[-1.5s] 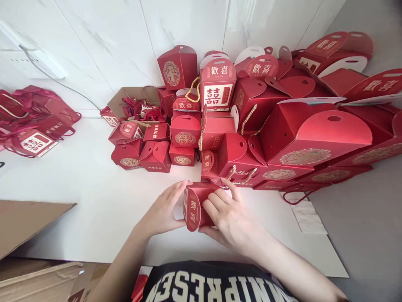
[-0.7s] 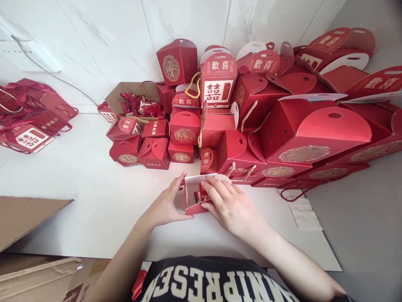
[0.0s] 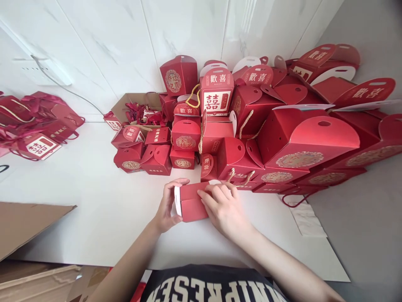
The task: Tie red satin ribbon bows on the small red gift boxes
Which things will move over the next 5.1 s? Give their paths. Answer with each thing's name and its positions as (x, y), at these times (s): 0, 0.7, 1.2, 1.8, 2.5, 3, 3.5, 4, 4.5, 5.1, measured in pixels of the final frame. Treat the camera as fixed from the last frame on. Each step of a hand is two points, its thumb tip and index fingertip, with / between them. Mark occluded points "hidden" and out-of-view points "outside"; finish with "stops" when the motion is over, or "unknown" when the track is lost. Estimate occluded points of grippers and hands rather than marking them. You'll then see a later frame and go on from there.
small red gift box: (193, 201) (193, 200) (193, 199) (199, 203) (199, 203) (199, 203) (201, 199) (192, 197) (191, 198) (189, 200)
red satin ribbon: hidden hidden (129, 107) (185, 183) (228, 191) (282, 208) (364, 241) (244, 229) (238, 223) (227, 228)
left hand: (183, 223)/(182, 186) (153, 132)/(155, 130) (128, 97)/(129, 102) (183, 177)/(179, 189) (177, 186)/(165, 200) (185, 206)/(189, 211) (202, 212)/(207, 170) (195, 209)/(200, 173) (190, 202)/(197, 179) (190, 189)/(189, 196)
right hand: (206, 201)/(199, 191) (188, 224)/(183, 201) (189, 225)/(184, 201) (199, 178)/(188, 160) (284, 186)/(271, 187) unknown

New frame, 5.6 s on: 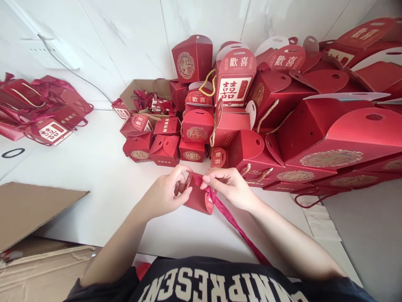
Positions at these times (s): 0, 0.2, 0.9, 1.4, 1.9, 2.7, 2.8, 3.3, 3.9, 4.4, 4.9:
left hand: (189, 189)/(191, 176) (184, 187)/(188, 175) (183, 186)/(187, 174) (186, 185)/(185, 176) (187, 191)/(176, 194) (187, 190)/(177, 196) (185, 185)/(179, 196) (184, 181)/(179, 191) (180, 179)/(176, 190) (184, 178)/(178, 190) (187, 183)/(180, 194)
right hand: (202, 179)/(201, 190) (192, 186)/(195, 198) (192, 187)/(195, 199) (191, 186)/(191, 194) (193, 187)/(199, 197) (187, 188)/(192, 197) (188, 190)/(193, 198) (192, 192)/(202, 198) (192, 191)/(200, 199) (192, 190)/(200, 198) (190, 189)/(196, 199)

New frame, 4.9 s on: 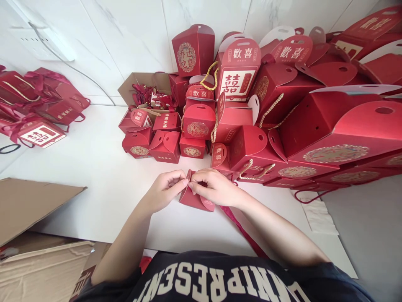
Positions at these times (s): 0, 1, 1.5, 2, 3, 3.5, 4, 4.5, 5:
small red gift box: (197, 194) (198, 191) (199, 196) (205, 188) (204, 189) (197, 194) stops
red satin ribbon: (231, 216) (219, 203) (213, 196) (208, 182) (203, 185) (202, 188) (203, 159) (213, 164) (212, 161)
left hand: (188, 179)/(181, 190) (157, 168)/(165, 167) (196, 198)/(181, 195) (195, 176)/(184, 185) (164, 178)/(154, 190) (162, 173)/(171, 182) (214, 140)/(207, 131) (225, 153)/(212, 154) (224, 150)/(209, 153)
right hand: (191, 185)/(197, 195) (222, 190)/(224, 196) (216, 197)/(221, 208) (212, 183)/(220, 189) (223, 181)/(239, 189) (241, 150)/(255, 145) (234, 132)/(249, 112) (237, 130)/(246, 116) (240, 128)/(240, 114)

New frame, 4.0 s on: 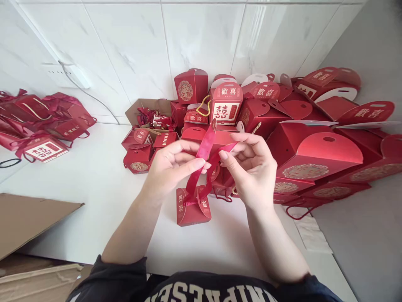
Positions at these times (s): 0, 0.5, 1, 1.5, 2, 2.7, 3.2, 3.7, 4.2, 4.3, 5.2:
small red gift box: (193, 206) (193, 206) (193, 206) (193, 206) (195, 206) (200, 206) (201, 207) (201, 207) (202, 208) (201, 208) (205, 210)
red satin ribbon: (199, 174) (207, 179) (206, 177) (207, 176) (203, 172) (203, 173) (205, 174) (206, 174) (205, 174) (205, 175) (202, 178)
left hand: (207, 159)/(202, 151) (217, 170)/(207, 171) (217, 168)/(204, 170) (206, 180)/(204, 158) (195, 219)/(204, 196) (199, 211)/(203, 203) (200, 210)/(205, 205) (200, 210)/(205, 204) (202, 208)/(206, 202) stops
right hand: (222, 154)/(233, 139) (225, 152)/(232, 141) (227, 150)/(228, 139) (217, 159)/(215, 166) (210, 162)/(212, 172) (207, 167)/(207, 179) (208, 170)/(212, 180) (214, 164)/(213, 174) (210, 166)/(209, 177) stops

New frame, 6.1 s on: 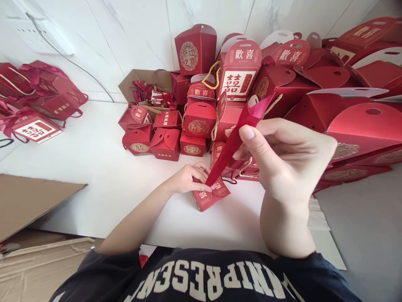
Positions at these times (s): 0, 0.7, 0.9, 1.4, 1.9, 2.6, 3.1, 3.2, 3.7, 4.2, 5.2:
red satin ribbon: (227, 151) (205, 174) (206, 175) (208, 171) (226, 177) (196, 189) (197, 185) (211, 184) (206, 184) (205, 187) (209, 183)
left hand: (213, 192)/(215, 188) (212, 194)/(213, 191) (211, 193)/(212, 191) (212, 193)/(212, 189) (213, 186)/(214, 189) (216, 184)/(204, 190) (213, 191)/(211, 190) (214, 193)/(210, 194) (208, 192)/(200, 192) (207, 195)/(204, 196) (209, 190)/(210, 189)
right hand: (246, 130)/(244, 144) (221, 178)/(217, 184) (215, 183)/(209, 180) (213, 172)/(214, 170) (243, 175)/(243, 173) (172, 205)/(173, 212) (211, 174)/(208, 170) (212, 174)/(210, 170) (209, 178)/(207, 175) (206, 182)/(216, 184) (214, 208)/(211, 210)

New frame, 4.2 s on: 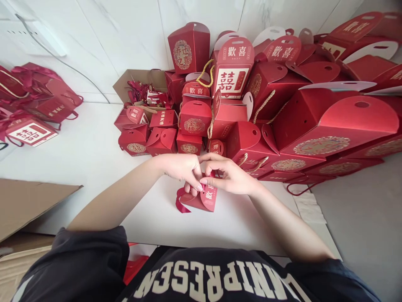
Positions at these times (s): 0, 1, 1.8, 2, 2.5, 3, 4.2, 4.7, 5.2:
small red gift box: (200, 195) (202, 188) (203, 185) (203, 188) (205, 190) (205, 187) (211, 192) stops
red satin ribbon: (201, 185) (205, 181) (204, 189) (203, 189) (205, 190) (205, 187) (217, 183) stops
left hand: (203, 192)/(201, 194) (205, 188)/(207, 187) (199, 179)/(198, 182) (200, 182)/(199, 184) (201, 183)/(201, 186) (201, 182)/(201, 184) (206, 188)/(206, 188) (206, 184)/(207, 185) (207, 185)/(207, 188)
right hand: (202, 180)/(212, 181) (210, 206)/(208, 208) (209, 180)/(202, 179) (210, 182)/(205, 182) (214, 187)/(208, 182) (216, 184)/(211, 176) (237, 176)/(230, 171) (232, 203)/(214, 194) (245, 180)/(233, 179)

